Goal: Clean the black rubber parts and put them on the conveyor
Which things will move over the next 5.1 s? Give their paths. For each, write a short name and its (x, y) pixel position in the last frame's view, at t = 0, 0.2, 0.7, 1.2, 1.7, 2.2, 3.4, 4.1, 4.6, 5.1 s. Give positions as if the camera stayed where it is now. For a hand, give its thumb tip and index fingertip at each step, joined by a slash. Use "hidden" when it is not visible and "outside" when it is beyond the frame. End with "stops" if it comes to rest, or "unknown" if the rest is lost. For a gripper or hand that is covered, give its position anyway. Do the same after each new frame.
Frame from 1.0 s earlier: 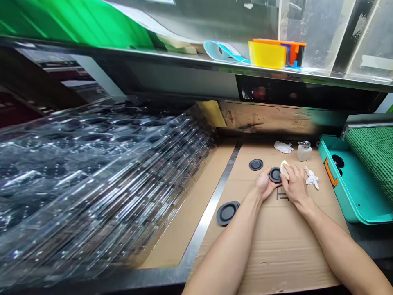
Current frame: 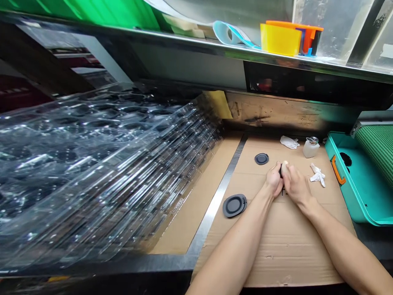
black oval rubber part: (281, 172) (284, 172) (285, 173) (275, 165) (281, 174) (287, 182) (278, 173) (233, 206) (236, 201) (228, 200)
cream half-round sponge: (285, 167) (291, 165) (286, 173) (296, 177) (297, 178) (297, 178) (297, 178) (294, 173) (292, 172) (289, 170)
twisted white cloth: (317, 175) (317, 175) (317, 175) (309, 172) (299, 169) (292, 176) (308, 171) (318, 178) stops
left hand: (280, 162)/(287, 163) (280, 162)/(288, 163) (281, 162)/(289, 163) (271, 158)/(277, 153) (271, 159)/(286, 169) (281, 158)/(294, 178) (270, 160)/(287, 167) (239, 200)/(237, 180) (247, 207)/(242, 185) (233, 208)/(232, 189)
right hand: (287, 171)/(287, 164) (289, 172)/(288, 164) (287, 172)/(286, 169) (304, 166)/(303, 166) (299, 164)/(296, 163) (292, 176)/(290, 179) (308, 166)/(306, 166) (293, 173)/(291, 171) unknown

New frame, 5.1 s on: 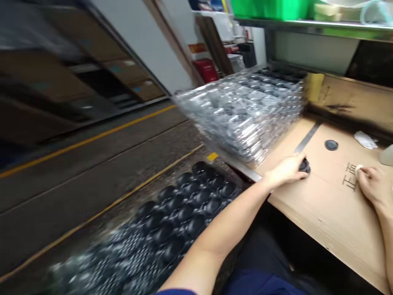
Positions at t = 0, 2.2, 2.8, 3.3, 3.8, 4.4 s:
black oval rubber part: hidden outside (350, 165) (349, 163) (352, 165) (353, 166)
cream half-round sponge: (359, 170) hidden (378, 168) (371, 162) (380, 158) (379, 171)
left hand: (307, 174)/(309, 160) outside (357, 157)/(359, 162) (349, 157)/(364, 161) stops

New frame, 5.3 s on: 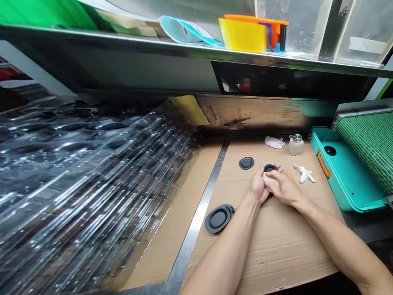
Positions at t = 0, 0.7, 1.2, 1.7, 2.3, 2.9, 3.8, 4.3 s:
black oval rubber part: (271, 170) (268, 175) (260, 171) (265, 173) (277, 182) (278, 186) (277, 185) (265, 174)
cream half-round sponge: (268, 178) (270, 169) (279, 170) stops
twisted white cloth: (305, 174) (305, 174) (299, 166) (293, 157) (277, 173) (279, 174) (278, 175) (303, 171)
left hand: (266, 164)/(277, 163) (266, 165)/(275, 164) (249, 160)/(262, 163) (264, 169)/(272, 167) (274, 166)/(281, 181) (278, 168)/(283, 188) (274, 168)/(284, 183) (263, 169)/(273, 169)
right hand: (272, 176)/(269, 170) (275, 170)/(275, 163) (293, 163)/(296, 159) (295, 159)/(294, 158) (279, 175)/(279, 178) (280, 177)/(282, 183) (285, 176)/(285, 182) (301, 163)/(302, 163)

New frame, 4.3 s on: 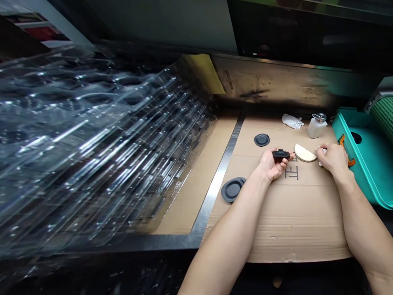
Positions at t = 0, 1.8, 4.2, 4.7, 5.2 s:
black oval rubber part: (281, 155) hidden (255, 140) stops
cream half-round sponge: (305, 153) (315, 156) hidden hidden hidden
twisted white cloth: (320, 157) (329, 168) stops
glossy black round lid: (356, 138) (356, 138) (327, 153) hidden hidden
right hand: (320, 149)/(320, 149) (298, 157)/(298, 150) unknown

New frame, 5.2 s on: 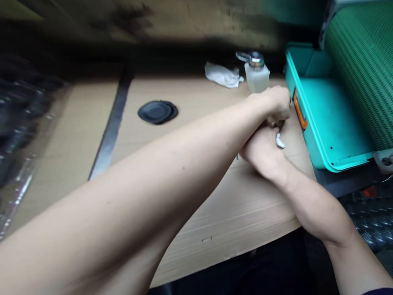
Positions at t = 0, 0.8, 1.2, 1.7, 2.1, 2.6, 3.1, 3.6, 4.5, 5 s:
black oval rubber part: hidden (186, 103) (203, 118) (214, 117) (218, 115) (219, 119) (225, 123) (220, 126) (191, 112) (201, 112)
cream half-round sponge: hidden (234, 116) (178, 100) (186, 85) (171, 109) (198, 107) (201, 136) (189, 109) (189, 97) (189, 100)
twisted white cloth: (279, 139) (279, 139) (279, 139) (279, 139) (279, 139) (279, 139) (279, 139) (279, 139) (269, 129) (263, 123)
left hand: (283, 119)/(286, 107) (183, 89)/(210, 91) (203, 107)/(221, 101) (206, 109)/(219, 108) (208, 109)/(223, 109) (203, 107)/(219, 104) (212, 107)/(227, 110) (215, 112)/(225, 111) (178, 100)/(194, 94) (181, 102)/(208, 99)

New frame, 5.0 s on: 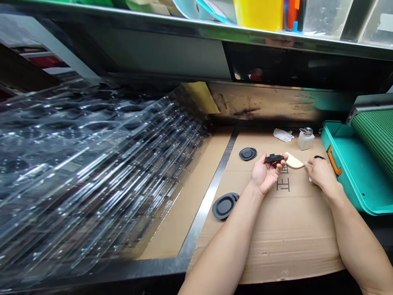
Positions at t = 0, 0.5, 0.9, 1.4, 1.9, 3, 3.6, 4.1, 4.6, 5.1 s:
black oval rubber part: (274, 159) (285, 174) (287, 174) (287, 178) (281, 170) (289, 180) (279, 168) (282, 162) (285, 163) (249, 151)
twisted white cloth: (308, 167) (288, 165) (291, 167) (290, 166) (293, 165) hidden (301, 164) (299, 165) (301, 165) (307, 170)
left hand: (266, 153)/(282, 153) (283, 158)/(290, 172) (286, 159)/(291, 175) (286, 159)/(291, 175) (276, 161)/(290, 168) (288, 163)/(294, 180) (276, 163)/(289, 164) (278, 153)/(287, 154) (297, 167)/(278, 145) (248, 141)/(249, 149)
right hand: (307, 164)/(308, 166) (289, 166)/(288, 170) (289, 168)/(289, 172) (290, 168)/(290, 171) (293, 164)/(292, 169) (292, 170)/(292, 174) (300, 160)/(300, 165) (302, 160)/(303, 168) (304, 160)/(304, 166) (307, 166)/(307, 169)

